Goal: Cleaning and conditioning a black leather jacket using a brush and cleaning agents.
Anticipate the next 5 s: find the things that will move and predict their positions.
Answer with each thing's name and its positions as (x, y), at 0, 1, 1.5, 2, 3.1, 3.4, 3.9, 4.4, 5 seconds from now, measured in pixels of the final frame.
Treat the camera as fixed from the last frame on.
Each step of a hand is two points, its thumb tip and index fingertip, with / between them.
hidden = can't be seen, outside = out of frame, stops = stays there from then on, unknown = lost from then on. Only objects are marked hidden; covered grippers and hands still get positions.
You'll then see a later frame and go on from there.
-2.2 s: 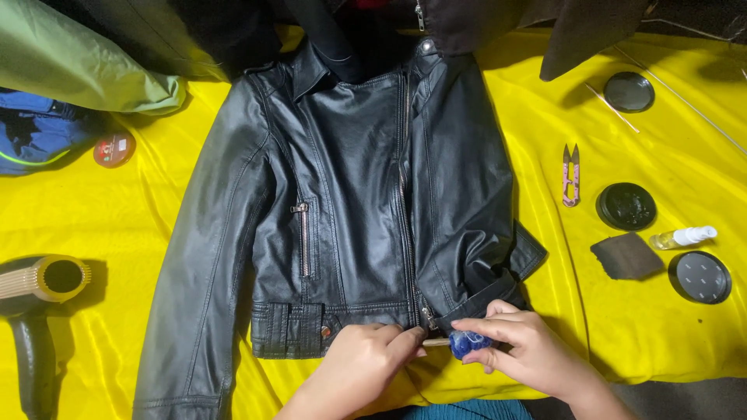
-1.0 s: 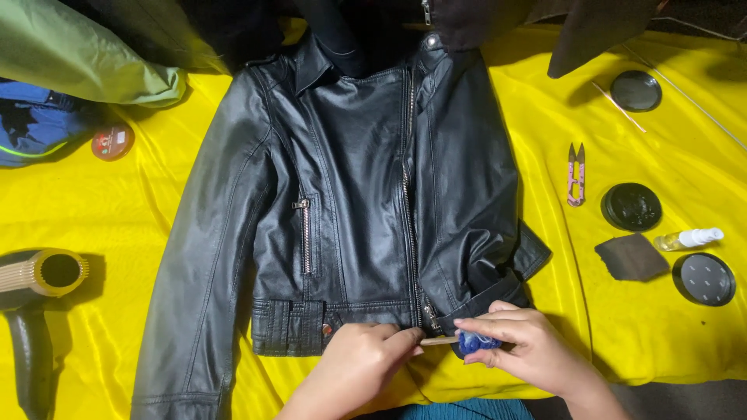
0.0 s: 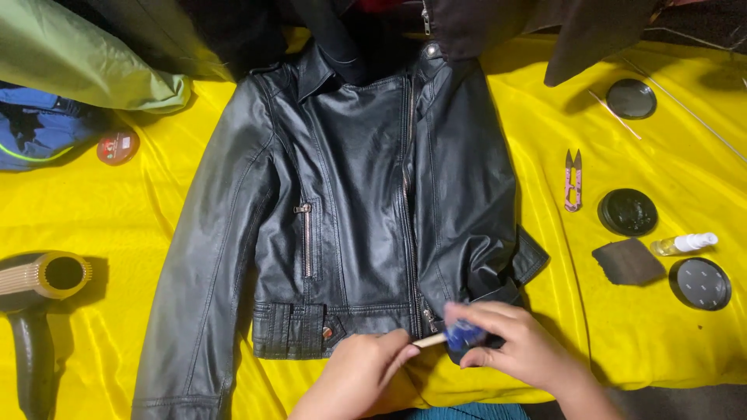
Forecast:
wooden-handled brush with blue-gray wrapped head: (439, 339) (472, 336) (400, 324) (427, 315) (460, 313) (411, 313) (461, 329) (439, 323) (451, 319)
left hand: (417, 353)/(399, 358) (427, 347)/(458, 320) (366, 342)/(386, 315) (394, 342)/(416, 305) (441, 341)/(446, 305) (382, 350)/(395, 309) (437, 367)/(442, 322) (417, 354)/(414, 321) (416, 358)/(419, 329)
right hand: (462, 367)/(449, 308) (506, 298)/(506, 299) (519, 277)/(497, 270) (491, 300)/(474, 282) (488, 296)/(471, 286) (495, 287)/(468, 281) (504, 279)/(464, 286) (481, 294)/(464, 291) (501, 282)/(471, 277)

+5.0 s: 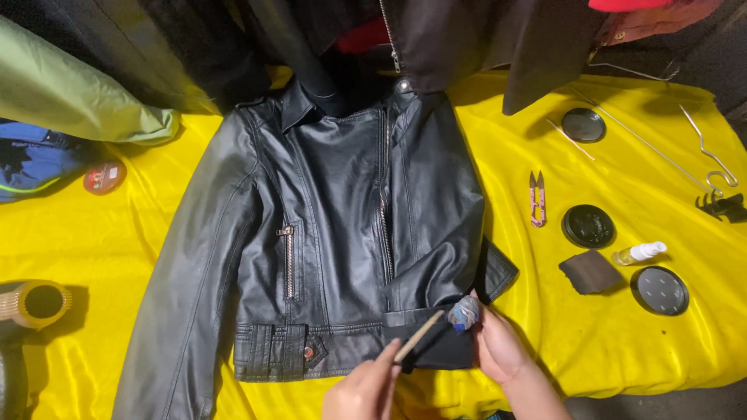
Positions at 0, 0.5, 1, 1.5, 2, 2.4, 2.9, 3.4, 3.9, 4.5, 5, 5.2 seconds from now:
wooden-handled brush with blue-gray wrapped head: (427, 330) (440, 342) (454, 358) (448, 346) (445, 345) (447, 334) (451, 338) (445, 335) (439, 347) (443, 362) (430, 348) (412, 344)
left hand: (395, 369)/(397, 340) (409, 380)/(410, 350) (425, 391)/(427, 362) (424, 380)/(421, 352) (420, 373)/(418, 357) (423, 368)/(419, 344) (427, 369)/(425, 343) (418, 367)/(419, 340) (409, 373)/(415, 353) (418, 384)/(423, 363) (406, 371)/(409, 350) (389, 368)/(394, 345)
right hand: (473, 293)/(446, 290) (492, 287)/(446, 291) (480, 287)/(447, 295) (475, 287)/(443, 294) (476, 297)/(447, 290) (480, 298)/(443, 297) (478, 299)/(439, 306) (485, 306)/(447, 308) (507, 324)/(504, 339) (479, 356)/(464, 339) (515, 315)/(485, 297) (519, 315)/(507, 324)

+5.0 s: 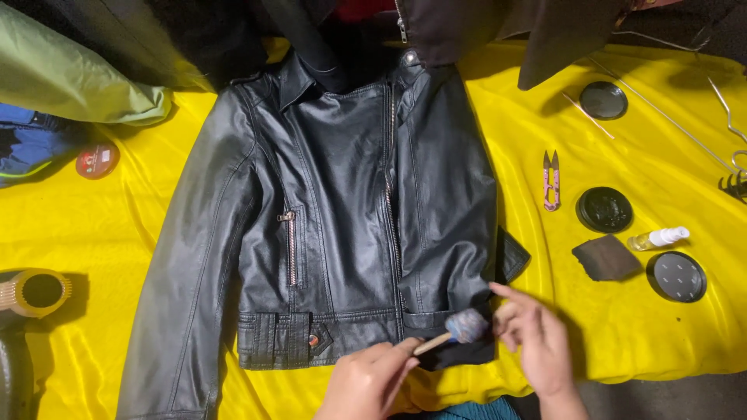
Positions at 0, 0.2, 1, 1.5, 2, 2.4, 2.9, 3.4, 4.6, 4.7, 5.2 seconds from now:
wooden-handled brush with blue-gray wrapped head: (439, 339) (419, 335) (432, 330) (429, 336) (372, 335) (454, 337) (354, 330) (473, 326) (559, 221) stops
black leather jacket: (343, 215) (343, 215) (348, 215) (346, 214) (346, 214) (346, 215) (349, 220) (360, 217) (351, 209) stops
left hand: (413, 362)/(417, 341) (396, 359)/(401, 335) (417, 356)/(413, 332) (407, 369)/(405, 342) (364, 375)/(352, 353) (431, 366)/(428, 344) (339, 368)/(338, 349) (451, 366)/(461, 341) (434, 298)/(419, 296) (430, 286)/(422, 287) (410, 279)/(421, 255)
right hand: (528, 306)/(496, 286) (530, 305)/(517, 313) (478, 296)/(465, 284) (482, 291)/(469, 281) (483, 288)/(467, 285) (492, 302)/(494, 284) (484, 291)/(469, 274) (532, 368)/(522, 335) (558, 211)/(582, 202) (589, 228)/(614, 212) (619, 263)/(640, 245)

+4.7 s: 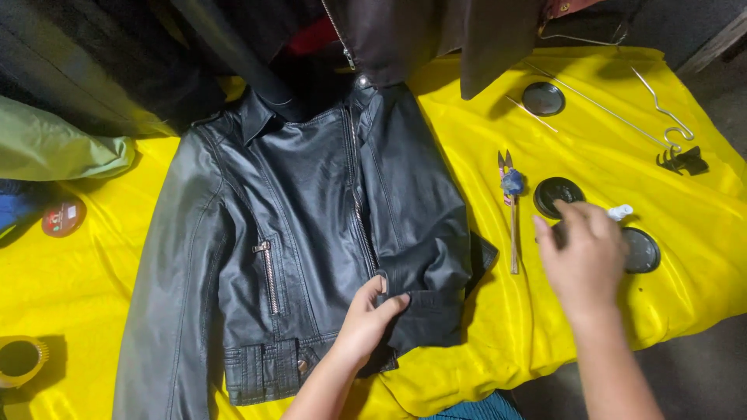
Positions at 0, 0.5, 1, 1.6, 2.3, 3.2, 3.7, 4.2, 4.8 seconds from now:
small dark brown cloth: (558, 234) (567, 239) (555, 197) (559, 211) (477, 294) (425, 304) (473, 314) (384, 295) (479, 304)
left hand: (406, 296)/(398, 298) (384, 293)/(394, 268) (397, 293)/(401, 266) (396, 287)/(405, 278) (395, 284)/(402, 278) (380, 271)/(403, 273) (382, 272)/(405, 276) (381, 269)/(398, 282) (387, 276)/(402, 288)
right hand: (540, 220)/(558, 203) (573, 248)/(589, 229) (568, 207)/(567, 197) (575, 230)/(603, 212) (483, 308)/(458, 288) (442, 313)/(415, 296) (494, 314)/(475, 295) (398, 308)/(383, 284) (487, 317)/(475, 288)

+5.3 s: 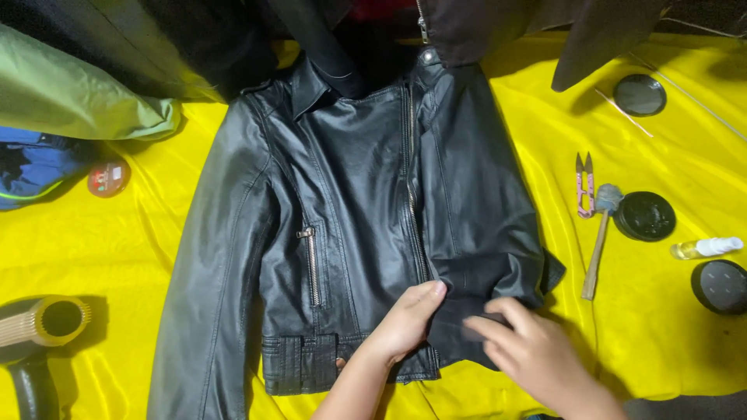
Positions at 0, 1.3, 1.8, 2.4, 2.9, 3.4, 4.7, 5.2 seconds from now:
small dark brown cloth: (481, 327) (591, 330) (655, 285) (664, 290) stops
small clear spray bottle with white cap: (706, 249) (706, 249) (706, 249) (706, 249) (706, 249) (711, 248) (459, 320) (501, 325)
left hand: (444, 285)/(451, 304) (451, 292)/(465, 291) (449, 294)/(465, 291) (448, 290)/(464, 293) (451, 294)/(467, 286) (454, 293)/(468, 288) (453, 290)/(446, 299) (452, 291)/(467, 291)
right hand: (489, 336)/(468, 321) (597, 336)/(609, 320) (659, 289)/(686, 265) (580, 196)/(600, 186) (584, 179)/(613, 149) (713, 260)/(725, 220) (444, 319)/(465, 309) (487, 322)/(512, 323)

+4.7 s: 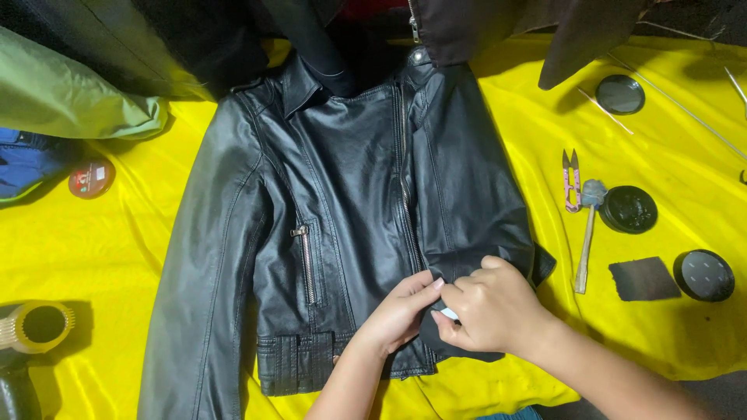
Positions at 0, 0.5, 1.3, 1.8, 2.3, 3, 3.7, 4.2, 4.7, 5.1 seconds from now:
small clear spray bottle with white cap: (451, 313) (491, 316) (535, 326) (532, 320) (518, 317) (445, 319) (674, 288) (693, 235) stops
left hand: (444, 282)/(437, 292) (443, 283)/(457, 284) (438, 275)/(456, 281) (436, 274)/(454, 280) (439, 276)/(459, 282) (440, 277)/(432, 294) (441, 275)/(456, 285) stops
right hand: (436, 311)/(456, 301) (478, 313)/(502, 313) (513, 322)/(542, 327) (510, 316)/(537, 321) (496, 312)/(524, 320) (425, 319)/(446, 310) (643, 286)/(639, 281) (694, 221)/(701, 233) (709, 228)/(727, 230) (610, 272)/(640, 253)

